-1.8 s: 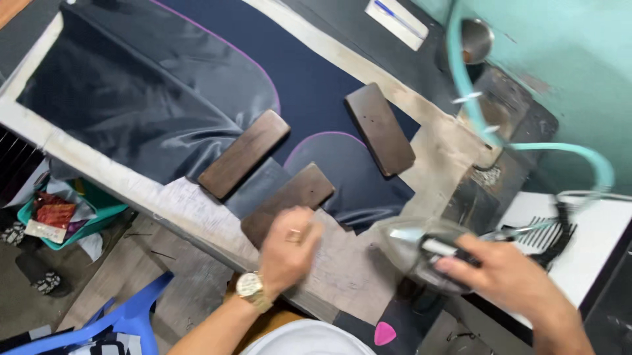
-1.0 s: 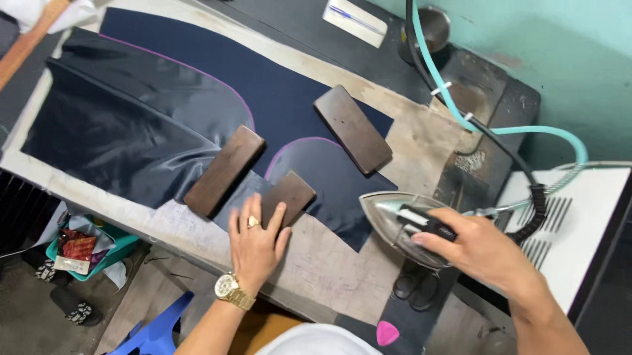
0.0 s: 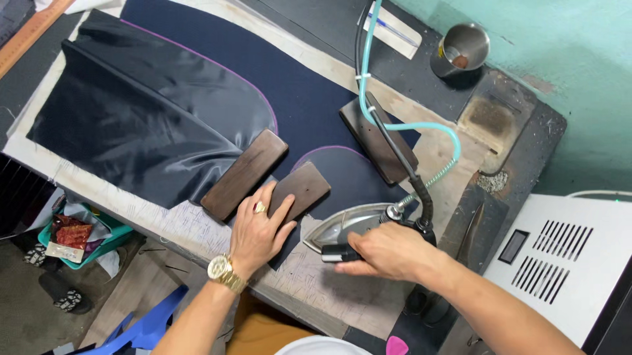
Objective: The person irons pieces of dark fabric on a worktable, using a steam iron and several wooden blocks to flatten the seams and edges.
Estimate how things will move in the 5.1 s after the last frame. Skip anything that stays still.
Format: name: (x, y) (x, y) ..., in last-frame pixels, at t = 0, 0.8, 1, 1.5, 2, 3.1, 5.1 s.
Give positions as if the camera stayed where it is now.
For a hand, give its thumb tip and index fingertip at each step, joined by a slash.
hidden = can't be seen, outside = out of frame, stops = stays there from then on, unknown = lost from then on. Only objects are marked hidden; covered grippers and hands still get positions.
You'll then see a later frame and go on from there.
steam iron: (360, 235) (492, 183) (491, 151) (489, 145) (488, 153) stops
brown wooden block: (290, 198) (357, 300) (303, 212) (324, 207) (315, 213) (320, 194) (326, 198)
long narrow wooden block: (244, 175) (244, 175) (244, 175) (244, 175) (239, 119) (238, 33) (238, 33)
white cloth: (74, 1) (74, 1) (74, 1) (74, 1) (74, 1) outside outside
left hand: (294, 220)/(291, 198) (351, 315)/(359, 293) (308, 236)/(304, 217) (314, 216)/(307, 194) (229, 143)/(232, 112) outside unknown
right hand: (339, 272)/(366, 250) (516, 159)/(525, 201) (523, 114)/(519, 145) (500, 175)/(522, 167) (367, 240)/(379, 232) (301, 194)/(323, 196) (310, 198)/(332, 200)

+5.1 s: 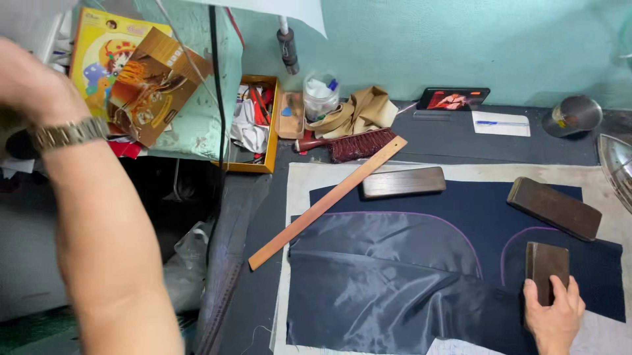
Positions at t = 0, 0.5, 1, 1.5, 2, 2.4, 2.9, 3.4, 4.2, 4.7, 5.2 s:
brown wooden block: (547, 278) (550, 276) (551, 280) (519, 244) (515, 238) (516, 236) (514, 277) stops
long wooden ruler: (328, 203) (331, 201) (332, 175) stops
white cloth: (281, 12) (222, 172) stops
left hand: (53, 11)/outside (315, 221)/(307, 206) (329, 191)/(336, 179) (375, 243)/(361, 217) (349, 215)/(340, 196) (386, 236)/(392, 223) (440, 284)/(442, 262) (414, 306)/(405, 267) (397, 316)/(388, 282) (377, 315)/(372, 288) (349, 302)/(349, 287)
right hand: (529, 284)/(552, 277) (531, 283)/(554, 276) (529, 280)/(557, 277) (507, 253)/(525, 242) (502, 247)/(519, 236) (503, 247)/(521, 235) (500, 284)/(519, 276) (435, 303)/(447, 288) (481, 281)/(486, 277) outside unknown

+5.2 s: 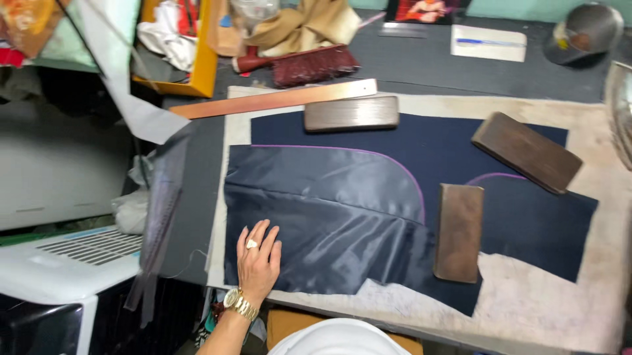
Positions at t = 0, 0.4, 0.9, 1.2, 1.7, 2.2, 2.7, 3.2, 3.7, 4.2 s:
long narrow wooden block: (351, 113) (351, 113) (314, 121) (289, 120) stops
wooden block with small holes: (526, 152) (526, 152) (526, 152) (500, 131) (403, 138) stops
left hand: (276, 240)/(276, 226) (260, 167)/(270, 159) (294, 138)/(306, 112) (260, 142)/(267, 131) (243, 191)/(245, 179) (251, 225)/(242, 186) stops

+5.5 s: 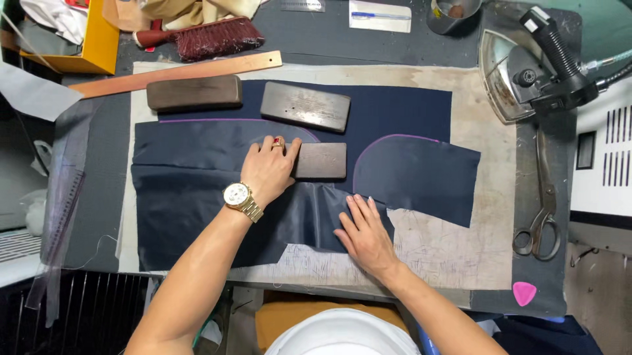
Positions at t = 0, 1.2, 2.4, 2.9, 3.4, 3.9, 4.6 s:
brown wooden block: (308, 161) (362, 206) (357, 213) (357, 213) (357, 213) (357, 213) (348, 171)
left hand: (289, 182)/(296, 140) (342, 207)/(354, 184) (291, 210)/(287, 175) (273, 206)/(278, 175) (284, 193)/(292, 170) (278, 186)/(285, 167) (350, 201)/(341, 178)
right hand: (334, 230)/(340, 213) (327, 261)/(325, 245) (337, 273)/(341, 265) (268, 236)/(269, 228) (260, 236)/(262, 227) (328, 223)/(328, 212) (394, 167)/(394, 159)

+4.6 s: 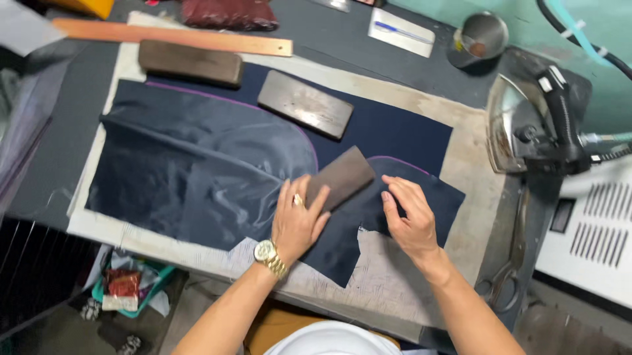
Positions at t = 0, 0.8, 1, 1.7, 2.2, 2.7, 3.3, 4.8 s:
steam iron: (535, 128) (535, 128) (535, 128) (400, 166) (320, 160) (302, 179) (301, 170) (317, 182)
brown wooden block: (336, 184) (316, 230) stops
left hand: (330, 215)/(327, 190) (263, 194)/(262, 168) (260, 196)/(259, 166) (256, 204)/(253, 164) (253, 205)/(247, 162) (251, 205)/(243, 162) (251, 206)/(242, 162) (257, 206)/(252, 166)
right hand: (382, 194)/(384, 186) (515, 157)/(541, 131) (557, 155)/(571, 118) (414, 169)/(413, 146) (326, 169)/(331, 149) (308, 202)/(311, 177) (308, 176)/(320, 151) (317, 204)/(323, 179)

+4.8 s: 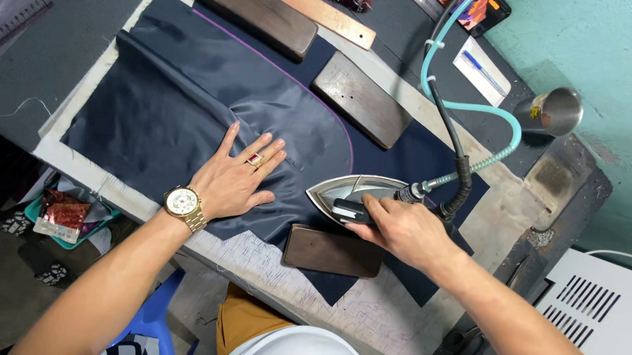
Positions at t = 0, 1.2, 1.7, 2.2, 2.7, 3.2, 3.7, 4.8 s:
steam iron: (363, 204) (436, 220) (567, 203) (577, 208) stops
brown wooden block: (333, 251) (333, 251) (333, 251) (336, 257) (351, 173) (382, 257) (401, 199) (392, 198)
left hand: (275, 196)/(285, 152) (276, 196)/(286, 151) (276, 196)/(287, 153) (275, 198)/(285, 154) (273, 199)/(283, 155) (275, 199)/(286, 166) (294, 252)/(304, 239) (208, 178)/(221, 149)
right hand: (352, 225)/(364, 199) (442, 227)/(446, 211) (596, 195)/(599, 193) (329, 277)/(336, 255) (323, 189)/(346, 177) (357, 261)/(378, 261) (378, 209)/(394, 199) (310, 242)/(325, 240)

